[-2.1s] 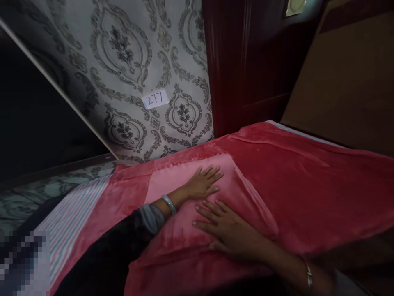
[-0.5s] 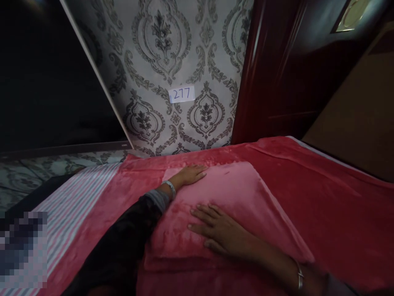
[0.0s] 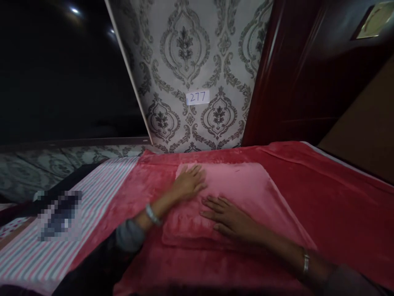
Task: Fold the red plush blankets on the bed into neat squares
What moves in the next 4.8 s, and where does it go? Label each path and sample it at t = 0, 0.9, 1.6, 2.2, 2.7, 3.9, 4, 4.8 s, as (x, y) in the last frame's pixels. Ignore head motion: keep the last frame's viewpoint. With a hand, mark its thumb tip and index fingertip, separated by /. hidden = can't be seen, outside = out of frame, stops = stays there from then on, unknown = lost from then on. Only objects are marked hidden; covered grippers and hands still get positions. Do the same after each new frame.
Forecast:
left hand: (205, 186)/(206, 172) (207, 244)/(208, 216) (197, 231)/(204, 213) (210, 234)/(214, 218) (278, 203)/(276, 187) (259, 176)/(260, 169) (254, 179)/(257, 173) (241, 166)/(240, 164)
right hand: (211, 226)/(201, 215) (182, 173)/(180, 168) (219, 174)/(218, 164) (269, 189)/(258, 179) (275, 237)/(265, 214) (264, 235)/(252, 212) (251, 236)/(238, 213) (237, 249)/(224, 220)

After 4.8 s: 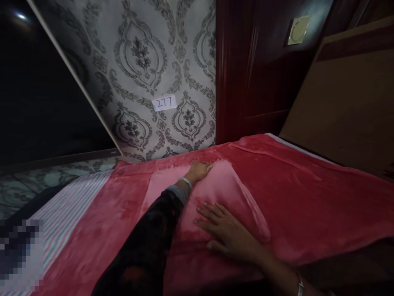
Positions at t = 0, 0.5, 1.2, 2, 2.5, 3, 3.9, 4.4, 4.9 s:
left hand: (212, 166)/(213, 164) (202, 186)/(207, 178) (194, 171)/(195, 166) (173, 184)/(175, 175) (172, 178)/(173, 171) (236, 179)/(232, 166) (227, 161)/(223, 159) (215, 154)/(214, 148) (223, 166)/(234, 162)
right hand: (205, 250)/(194, 223) (182, 230)/(174, 216) (184, 230)/(174, 218) (159, 250)/(151, 229) (174, 265)/(166, 236) (230, 225)/(224, 206) (244, 204)/(245, 187) (243, 178)/(236, 171) (238, 177)/(232, 170)

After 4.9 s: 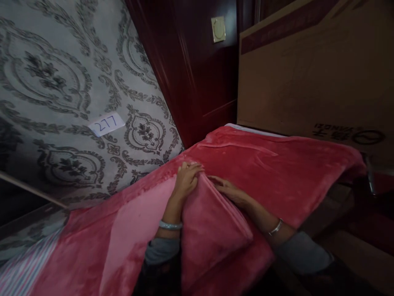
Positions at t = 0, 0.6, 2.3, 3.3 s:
folded pink-red plush blanket: (175, 230) (176, 229) (174, 273) (167, 261)
left hand: (194, 177)/(204, 169) (193, 181)/(202, 176) outside/(122, 274) outside/(96, 295)
right hand: (210, 186)/(204, 178) (209, 186)/(209, 189) (218, 198)/(216, 193) (224, 208)/(220, 197)

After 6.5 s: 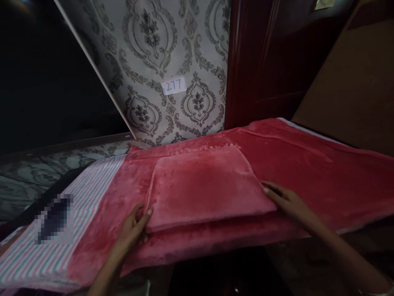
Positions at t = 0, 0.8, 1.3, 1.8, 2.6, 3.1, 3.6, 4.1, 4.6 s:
right hand: (261, 189)/(257, 183) (244, 167)/(242, 157) (231, 152)/(229, 143) (234, 152)/(234, 144) unknown

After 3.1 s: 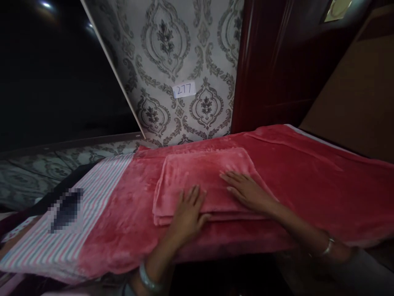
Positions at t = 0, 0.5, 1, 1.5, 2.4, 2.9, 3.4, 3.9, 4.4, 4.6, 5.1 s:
left hand: (204, 210)/(203, 190) (196, 213)/(202, 200) (206, 166)/(210, 160) (206, 165)/(210, 157) unknown
right hand: (225, 189)/(218, 176) (204, 193)/(196, 179) (200, 200)/(191, 185) (223, 217)/(210, 198) (245, 233)/(234, 206) (208, 209)/(194, 192) (174, 220)/(164, 203) (187, 218)/(175, 199) (200, 219)/(189, 200) (207, 243)/(191, 218) (204, 164)/(200, 156)

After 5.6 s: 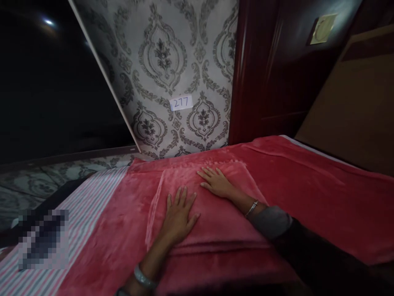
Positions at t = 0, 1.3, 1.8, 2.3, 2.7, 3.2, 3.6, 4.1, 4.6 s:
left hand: (197, 214)/(196, 194) (179, 178)/(175, 172) (181, 179)/(175, 171) (196, 195)/(192, 181) (188, 194)/(185, 181) (194, 174)/(192, 164) (204, 177)/(203, 169) (178, 180)/(173, 173) (164, 202)/(160, 193)
right hand: (201, 182)/(199, 172) (225, 171)/(224, 166) (222, 171)/(221, 164) (199, 183)/(197, 173) (212, 178)/(212, 169) (221, 165)/(219, 158) (215, 174)/(214, 167) (220, 174)/(218, 166) (250, 190)/(248, 178)

